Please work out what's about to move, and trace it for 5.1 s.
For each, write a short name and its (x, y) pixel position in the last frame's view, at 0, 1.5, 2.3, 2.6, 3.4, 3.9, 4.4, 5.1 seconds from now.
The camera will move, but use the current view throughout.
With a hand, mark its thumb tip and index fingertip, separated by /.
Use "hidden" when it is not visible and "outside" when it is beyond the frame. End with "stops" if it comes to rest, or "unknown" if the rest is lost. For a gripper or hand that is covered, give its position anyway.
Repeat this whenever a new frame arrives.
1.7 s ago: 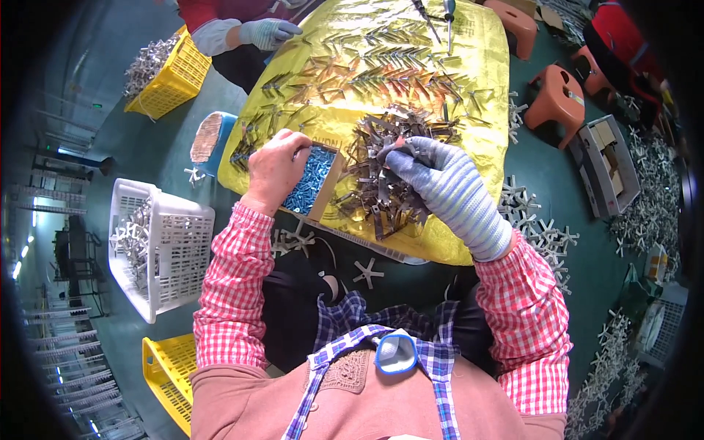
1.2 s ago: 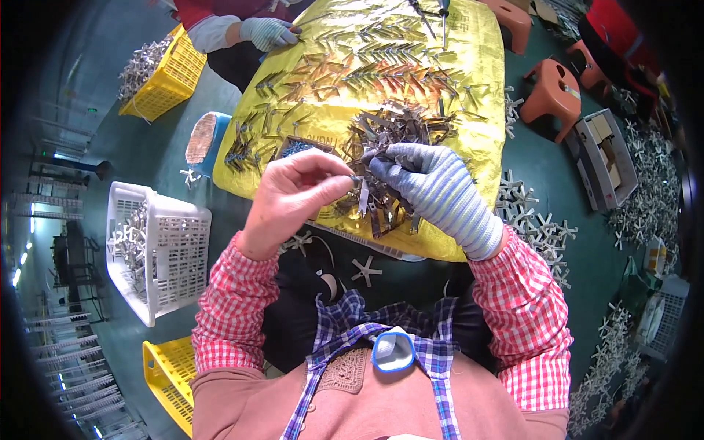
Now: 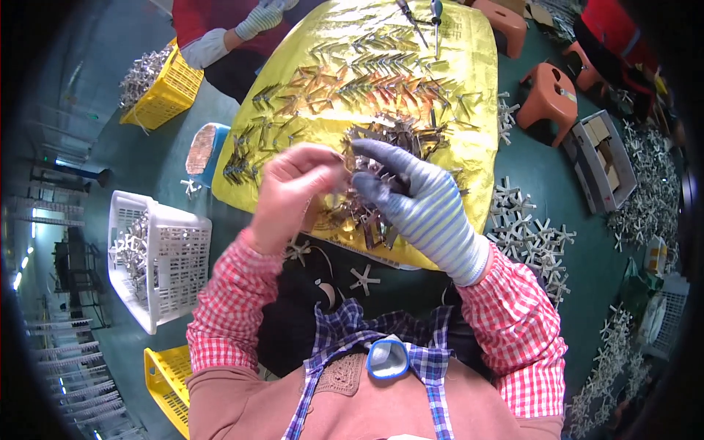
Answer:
bunch of flat metal strips: (394, 180) (417, 153) (414, 154) (424, 158) (390, 171) (388, 182) (387, 184) (385, 192)
metal strips joined with a screw: hidden hidden hidden hidden (345, 190) (359, 201) (361, 203) (356, 209)
left hand: (332, 169)/(337, 156) (289, 169)/(289, 164) (299, 169)/(295, 165) (294, 167)/(292, 164) (330, 184)/(337, 184) (355, 196)/(354, 196) (359, 199)/(354, 193) (353, 207)/(344, 198)
right hand: (362, 184)/(360, 160) (395, 170)/(383, 156) (382, 162)/(363, 154) (388, 163)/(373, 161) (363, 170)/(360, 180) (354, 184)/(361, 195) (359, 181)/(366, 194) (358, 190)/(358, 198)

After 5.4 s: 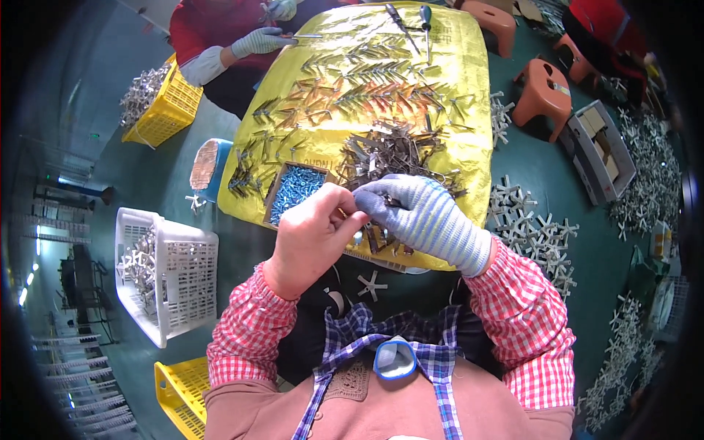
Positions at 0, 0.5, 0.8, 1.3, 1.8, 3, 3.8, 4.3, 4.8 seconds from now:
bunch of flat metal strips: (389, 200) (395, 197) (396, 197) (399, 209) (403, 208) (419, 195) (419, 182) (393, 187) (390, 178)
metal strips joined with a screw: (361, 218) (361, 210) (358, 209) (356, 199) (356, 193) (283, 74) hidden hidden hidden
left hand: (360, 216)/(349, 206) (358, 216)/(348, 208) (354, 212)/(342, 204) (353, 203)/(343, 184) (353, 201)/(354, 183) (284, 69)/(284, 68) (304, 97)/(308, 90) (283, 193)/(282, 184) (290, 185)/(290, 182)
right hand: (361, 201)/(362, 203) (367, 206)/(361, 196) (367, 207)/(363, 192) (369, 214)/(359, 187) (369, 214)/(361, 187) (385, 181)/(388, 193) (408, 145)/(392, 150) (376, 170)/(363, 167) (366, 170)/(365, 169)

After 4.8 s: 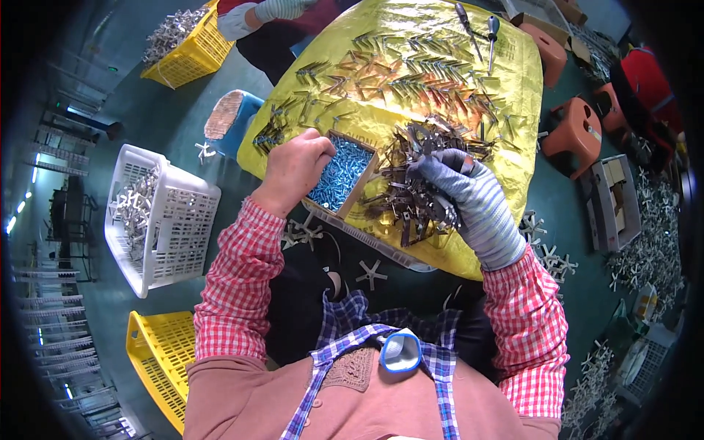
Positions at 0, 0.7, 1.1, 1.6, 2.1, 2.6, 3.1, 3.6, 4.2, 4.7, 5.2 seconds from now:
metal strips joined with a screw: hidden (373, 172) (399, 190) (400, 198) (402, 194) (404, 181) (364, 141) (331, 124) (326, 119) (339, 125) (281, 71)
left hand: (328, 155)/(330, 151) (361, 163)/(368, 163) (390, 176)/(395, 175) (397, 187)/(394, 184) (400, 189)/(394, 174) (398, 179)/(404, 172) (353, 126)/(366, 134) (319, 115)/(333, 114) (316, 117)/(328, 116) (331, 117)/(341, 114) (279, 67)/(280, 65)
right hand: (429, 162)/(424, 160) (418, 170)/(414, 167) (414, 177)/(412, 169) (413, 180)/(410, 170) (416, 183)/(413, 173) (424, 178)/(413, 169) (425, 178)/(418, 172) (418, 179)/(410, 179) (417, 182)/(408, 176) (420, 178)/(405, 174) (429, 170)/(419, 165)

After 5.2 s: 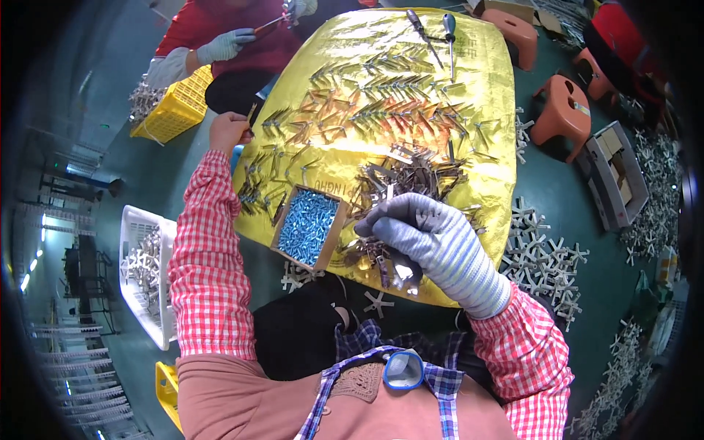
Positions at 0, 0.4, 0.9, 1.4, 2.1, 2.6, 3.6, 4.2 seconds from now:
bunch of flat metal strips: (409, 227) (424, 211) (426, 222) (427, 213) (421, 214) (417, 215) (404, 223) (407, 237)
left hand: (246, 121)/(248, 117) (255, 125)/(257, 126) (297, 199)/(296, 191) (311, 198)/(309, 192) (315, 207)/(314, 201) (318, 206)/(323, 203) (355, 250)/(356, 238) (364, 245)/(364, 234)
right hand: (379, 225)/(372, 218) (394, 220)/(389, 211) (392, 223)/(388, 216) (391, 216)/(390, 214) (387, 216)/(382, 214) (385, 215)/(380, 211) (374, 226)/(370, 219) (370, 235)/(370, 216)

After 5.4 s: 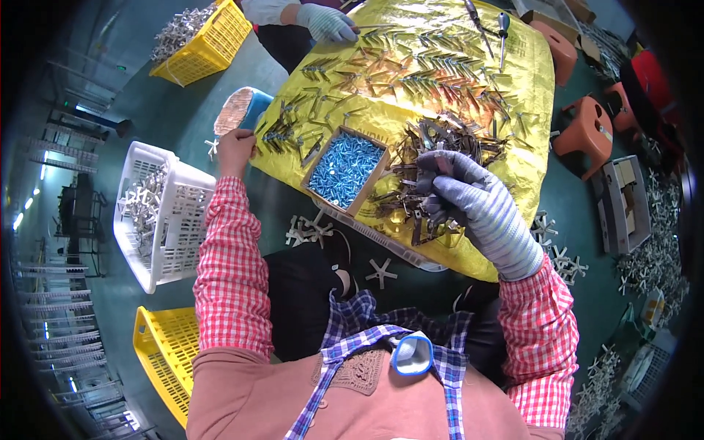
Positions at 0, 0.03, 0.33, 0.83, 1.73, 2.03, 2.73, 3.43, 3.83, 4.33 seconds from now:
bunch of flat metal strips: (444, 169) (445, 169) (463, 175) (469, 184) (460, 177) (458, 171) (443, 168) (442, 162) (453, 175) (460, 182)
metal strips joined with a screw: hidden hidden hidden hidden (366, 175) (373, 174) (384, 164) (396, 167) (423, 197) (426, 197)
left hand: (252, 136)/(252, 132) (253, 137)/(252, 133) (258, 137)/(256, 136) (333, 176)/(337, 165) (355, 171)/(358, 164) (362, 173)/(381, 169) (372, 165)/(378, 153) (380, 167)/(388, 156) (406, 190)/(414, 182) (420, 195)/(425, 183)
right hand: (441, 179)/(424, 163) (441, 178)/(424, 162) (442, 172)/(423, 162) (448, 163)/(439, 166) (431, 174)/(434, 174) (436, 166)/(428, 170) (433, 180)/(422, 171) (437, 177)/(436, 173) (435, 182)/(435, 173) (437, 185)/(437, 177)

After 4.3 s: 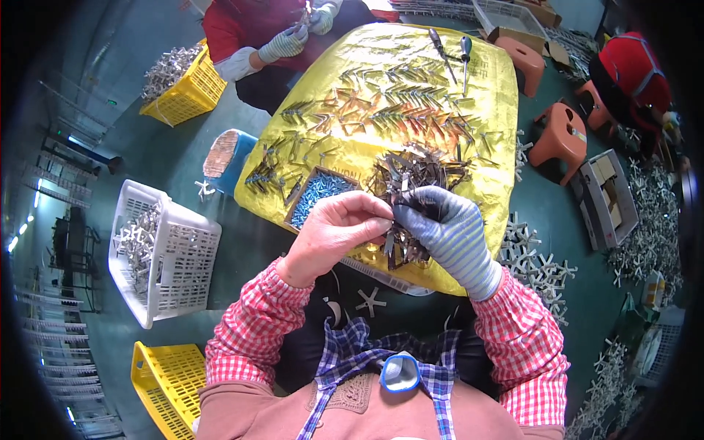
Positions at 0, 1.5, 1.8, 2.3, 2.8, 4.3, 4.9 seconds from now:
bunch of flat metal strips: (422, 207) (449, 160) (444, 179) (426, 179) (430, 180) (408, 188) (410, 190)
metal strips joined with a screw: (392, 224) (318, 72) hidden hidden hidden hidden hidden
left hand: (385, 223)/(390, 212) (320, 69)/(316, 65) (342, 114)/(345, 113) (329, 191)/(330, 184) (327, 186)/(333, 179) (367, 205)/(371, 196) (374, 201)/(373, 189)
right hand: (400, 213)/(401, 205) (436, 159)/(429, 158) (431, 165)/(424, 165) (405, 174)/(400, 177) (401, 177)/(396, 181) (383, 192)/(382, 189) (387, 187)/(381, 182)

